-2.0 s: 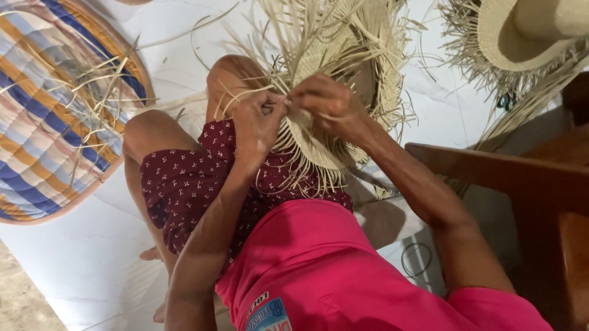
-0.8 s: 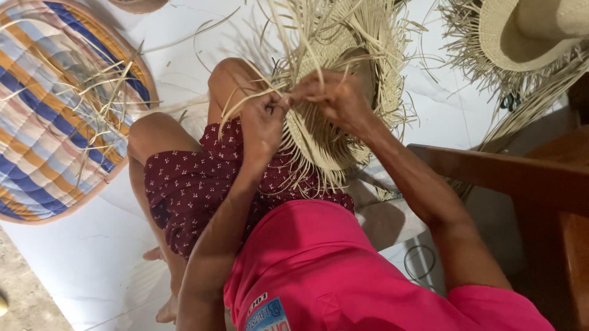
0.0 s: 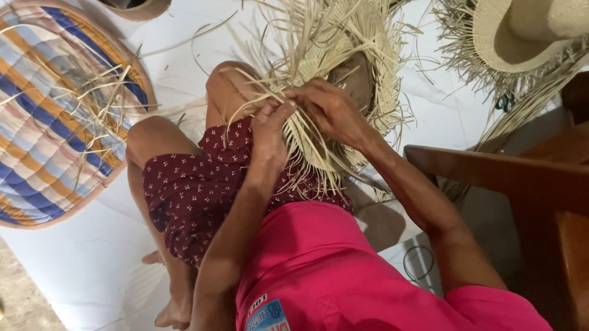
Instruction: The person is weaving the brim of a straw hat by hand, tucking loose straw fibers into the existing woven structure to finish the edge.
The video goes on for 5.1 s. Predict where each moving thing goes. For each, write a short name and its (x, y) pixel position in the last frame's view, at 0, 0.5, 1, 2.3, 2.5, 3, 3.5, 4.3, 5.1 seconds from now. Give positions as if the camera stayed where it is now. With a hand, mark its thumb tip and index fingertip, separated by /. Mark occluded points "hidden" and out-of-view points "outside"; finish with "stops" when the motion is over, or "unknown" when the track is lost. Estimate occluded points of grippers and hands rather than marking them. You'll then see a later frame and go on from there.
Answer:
left hand: (293, 104)/(286, 104) (281, 93)/(277, 106) (269, 105)/(266, 105) (274, 112)/(272, 115) (274, 116)/(270, 117) (272, 108)/(271, 118) (283, 111)/(283, 117) (275, 107)/(272, 118) (272, 96)/(270, 109)
right hand: (307, 101)/(292, 96) (282, 116)/(279, 117) (276, 111)/(285, 110) (281, 111)/(283, 114) (275, 111)/(276, 112) (279, 118)/(280, 117) (271, 97)/(274, 94) (297, 122)/(288, 122) (285, 99)/(281, 93)

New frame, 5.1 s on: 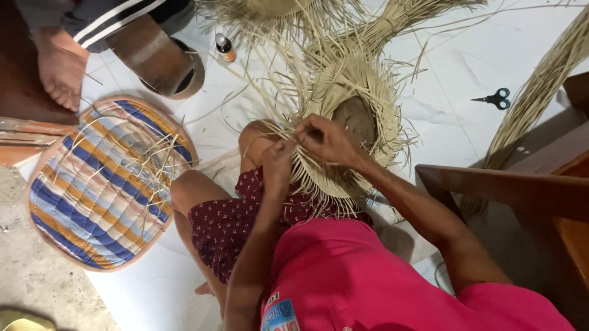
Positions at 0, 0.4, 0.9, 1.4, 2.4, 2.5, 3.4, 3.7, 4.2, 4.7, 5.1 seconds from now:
left hand: (294, 137)/(295, 148) (289, 156)/(290, 155) (294, 153)/(293, 155) (290, 153)/(293, 156) (294, 148)/(297, 153) (295, 150)/(297, 155) (301, 149)/(303, 153) (300, 147)/(300, 152) (303, 146)/(301, 152) (299, 151)/(293, 149) (289, 156)/(283, 158)
right hand: (305, 139)/(301, 134) (299, 154)/(308, 157) (300, 141)/(304, 140) (295, 151)/(295, 146) (299, 145)/(296, 140) (307, 151)/(301, 148) (303, 148)/(300, 136) (305, 149)/(304, 143) (318, 162)/(312, 160) (307, 148)/(306, 146) (300, 171)/(300, 166)

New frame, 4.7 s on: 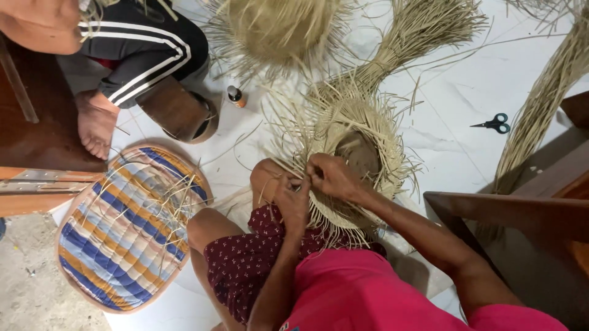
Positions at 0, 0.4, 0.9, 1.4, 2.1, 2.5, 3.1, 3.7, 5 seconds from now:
left hand: (305, 179)/(299, 177) (295, 184)/(290, 186) (296, 179)/(297, 181) (300, 178)/(300, 180) (296, 180)/(299, 185) (294, 179)/(297, 182) (295, 178)/(298, 181) (297, 176)/(299, 180) (304, 174)/(299, 173)
right hand: (312, 176)/(311, 174) (305, 197)/(305, 193) (311, 184)/(312, 181) (309, 178)/(316, 177) (301, 174)/(298, 176) (302, 178)/(297, 176) (302, 176)/(301, 177) (311, 181)/(308, 181) (309, 173)/(302, 170)

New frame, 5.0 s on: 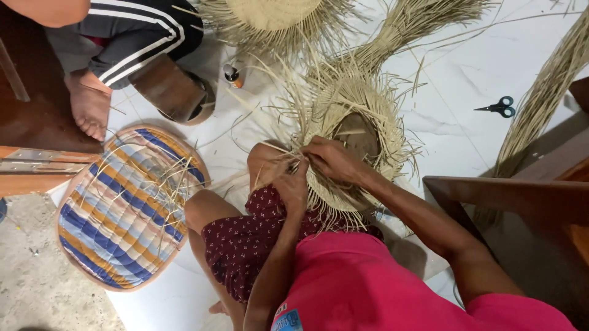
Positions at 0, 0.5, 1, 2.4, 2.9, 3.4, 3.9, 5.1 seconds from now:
left hand: (307, 160)/(301, 160) (297, 151)/(292, 160) (297, 160)/(298, 156) (300, 160)/(300, 159) (299, 160)/(301, 160) (298, 159)/(298, 162) (303, 161)/(301, 159) (297, 160)/(297, 165)
right hand: (312, 159)/(304, 157) (312, 159)/(308, 157) (309, 151)/(315, 150) (311, 166)/(307, 160) (293, 147)/(296, 142) (310, 162)/(311, 162) (305, 160)/(300, 156) (312, 145)/(316, 142)

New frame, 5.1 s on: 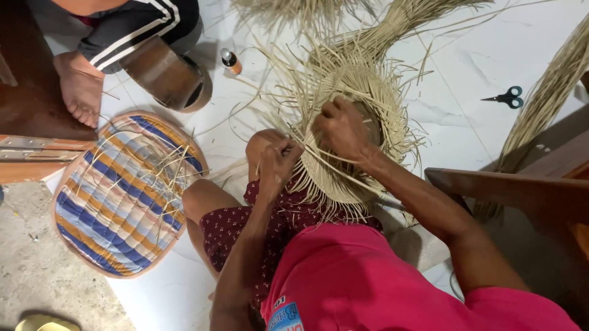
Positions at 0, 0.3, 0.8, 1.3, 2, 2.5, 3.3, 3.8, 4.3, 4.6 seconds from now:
right hand: (315, 131)/(320, 128) (305, 147)/(300, 147) (313, 146)/(299, 135) (306, 155)/(307, 155) (304, 148)/(307, 154) (293, 127)/(294, 125) (314, 146)/(313, 144) (313, 146)/(308, 141) (294, 171)/(285, 167) (305, 158)/(315, 152)

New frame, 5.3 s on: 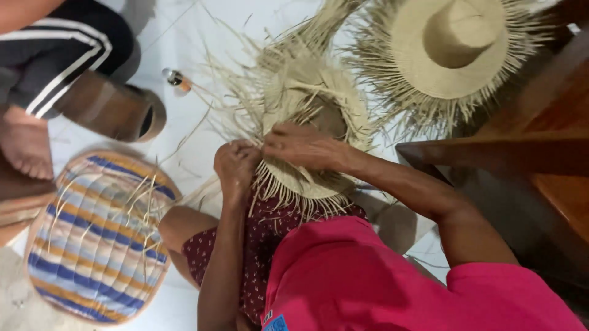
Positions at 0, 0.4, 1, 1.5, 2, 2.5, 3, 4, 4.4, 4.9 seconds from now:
left hand: (261, 152)/(256, 152) (260, 149)/(256, 144) (263, 145)/(260, 144) (266, 148)/(268, 153) (268, 144)/(266, 148) (276, 152)/(269, 152) (265, 153)/(267, 148) (256, 152)/(258, 154) (253, 148)/(254, 154) (263, 144)/(263, 147)
right hand: (275, 150)/(271, 150) (269, 156)/(272, 155) (269, 151)/(274, 146) (260, 125)/(265, 120) (275, 148)/(272, 146) (281, 151)/(271, 145) (263, 170)/(252, 165) (266, 149)/(263, 147) (260, 143)/(262, 144) (261, 135)/(262, 128)

